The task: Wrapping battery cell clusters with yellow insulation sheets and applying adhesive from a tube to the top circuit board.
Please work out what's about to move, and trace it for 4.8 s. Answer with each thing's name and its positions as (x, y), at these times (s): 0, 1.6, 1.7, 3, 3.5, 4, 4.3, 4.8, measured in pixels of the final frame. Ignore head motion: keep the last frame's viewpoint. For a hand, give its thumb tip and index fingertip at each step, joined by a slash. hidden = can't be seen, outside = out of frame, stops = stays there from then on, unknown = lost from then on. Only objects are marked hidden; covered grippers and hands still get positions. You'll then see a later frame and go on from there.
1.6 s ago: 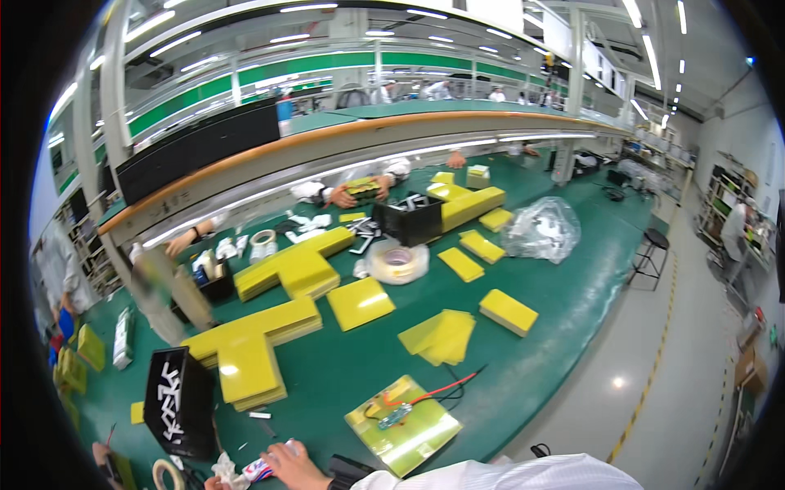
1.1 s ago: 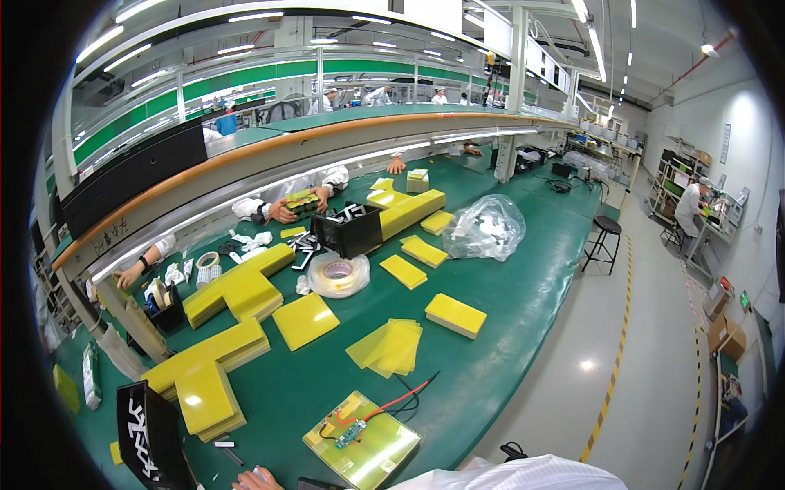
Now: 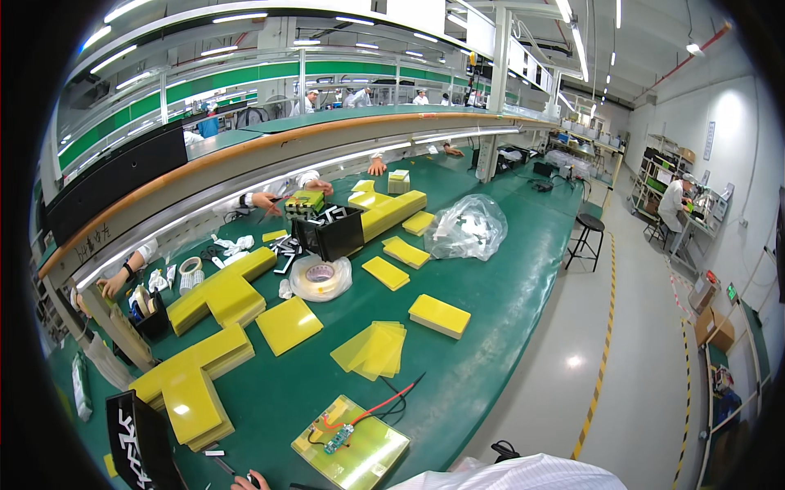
white Kafuter adhesive tube: hidden outside outside outside (327, 467) (447, 401) (447, 385) (449, 403)
right hand: outside outside outside outside/(229, 487) outside (462, 461)/(434, 410) (462, 448)/(442, 387) (472, 461)/(450, 398)

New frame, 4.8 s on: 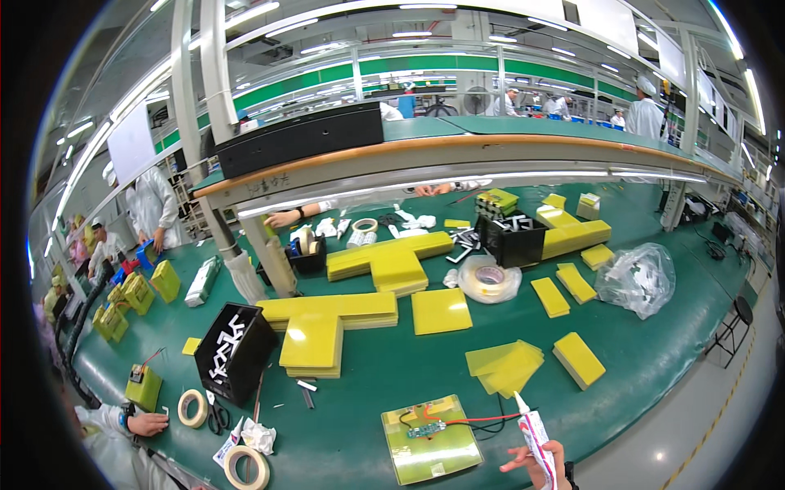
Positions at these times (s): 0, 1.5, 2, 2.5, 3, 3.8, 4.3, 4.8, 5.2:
white Kafuter adhesive tube: (538, 446) (511, 401) (513, 429) (510, 409) (506, 411) (507, 411) (509, 420) (482, 415) (483, 414)
left hand: outside/(417, 485) (391, 485)/(390, 478) (393, 487)/(393, 483) stops
right hand: outside/(542, 442) (526, 397)/(510, 395) (524, 428)/(511, 422) (525, 400)/(510, 399) (518, 403)/(504, 404) (520, 401)/(506, 403) (517, 414)/(511, 411) (483, 407)/(479, 409) (486, 405)/(482, 406)

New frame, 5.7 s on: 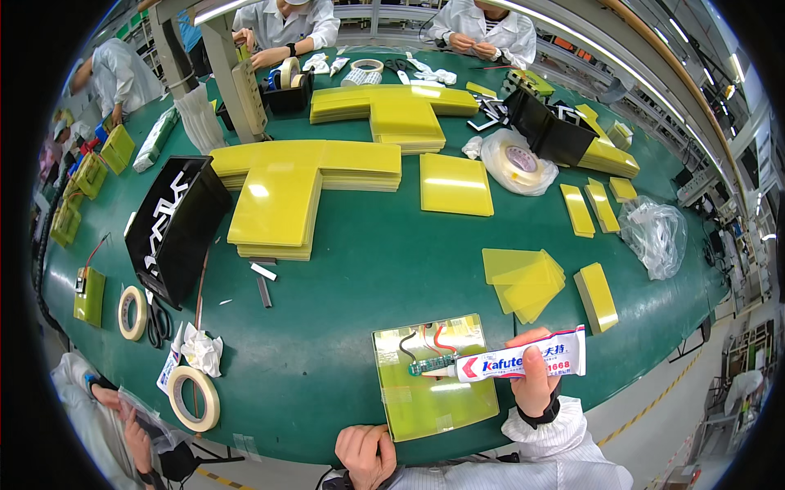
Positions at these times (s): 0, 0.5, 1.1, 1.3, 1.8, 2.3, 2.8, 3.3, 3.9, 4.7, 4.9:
white Kafuter adhesive tube: (519, 360) (519, 361) (560, 352) (552, 357) (552, 358) (551, 359) (553, 359) (551, 361) (553, 362) (558, 348) (553, 347)

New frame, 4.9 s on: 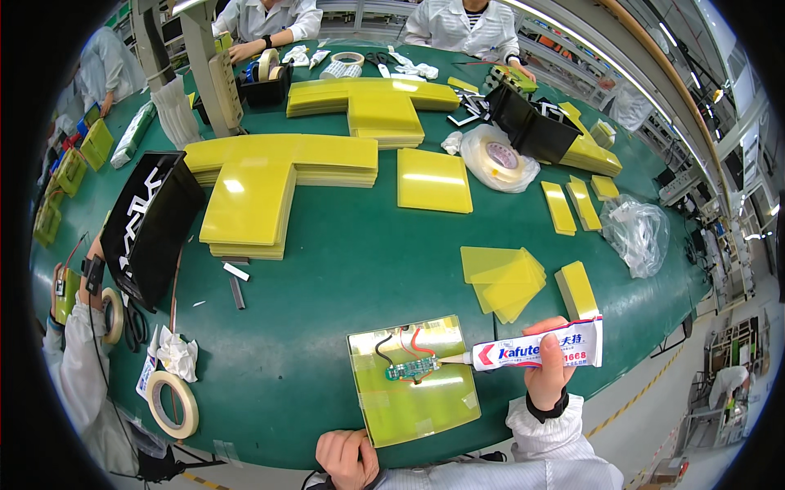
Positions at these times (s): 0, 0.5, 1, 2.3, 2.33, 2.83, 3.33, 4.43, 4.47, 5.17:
white Kafuter adhesive tube: (535, 349) (532, 350) (533, 348) (533, 349) (533, 350) (530, 350) (528, 353) (541, 357) (536, 359) (516, 357)
right hand: (549, 336)/(535, 331) (542, 339)/(533, 332) (545, 338)/(534, 331) (550, 339)/(535, 335) (549, 339)/(534, 335) (545, 339)/(531, 337) (543, 342)/(527, 339) (560, 349)/(542, 340) (559, 352)/(539, 342) (533, 347)/(516, 341)

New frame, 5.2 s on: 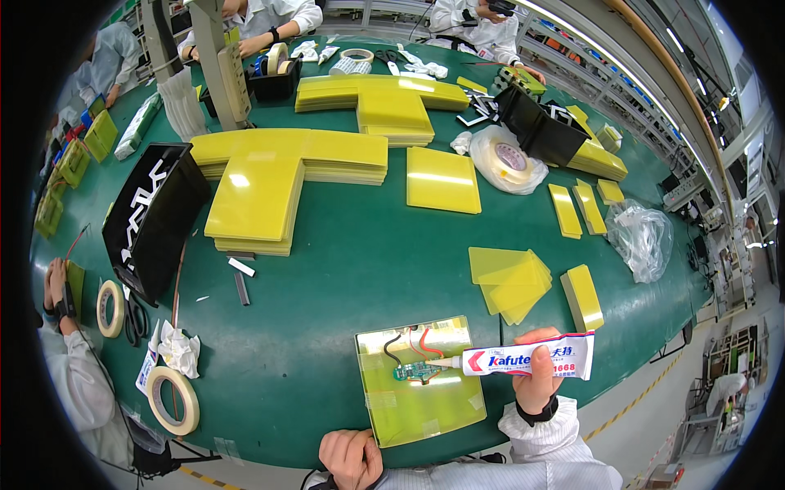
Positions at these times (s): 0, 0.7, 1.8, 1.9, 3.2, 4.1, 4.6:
white Kafuter adhesive tube: (525, 359) (527, 358) (501, 366) (501, 365) (586, 320) (517, 293) (518, 293)
right hand: (542, 349)/(525, 343) (545, 347)/(528, 344) (516, 356)/(501, 349) (516, 357)/(501, 349) (613, 304)/(592, 300) (527, 273)/(514, 280) (528, 273)/(514, 280)

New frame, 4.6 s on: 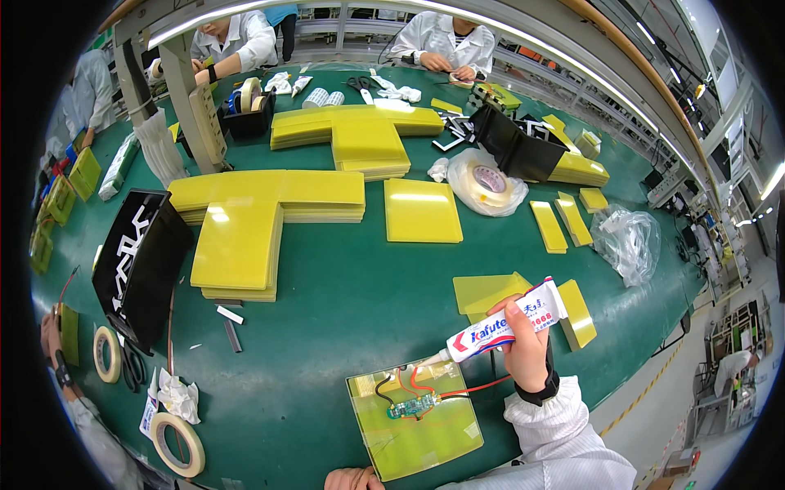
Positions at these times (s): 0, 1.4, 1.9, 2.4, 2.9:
white Kafuter adhesive tube: (504, 323) (482, 347) (486, 342) (479, 338) (477, 340)
right hand: (513, 304)/(500, 311) (492, 329)/(475, 331) (493, 326)/(480, 331) (484, 319)/(472, 327) (480, 321)/(470, 323)

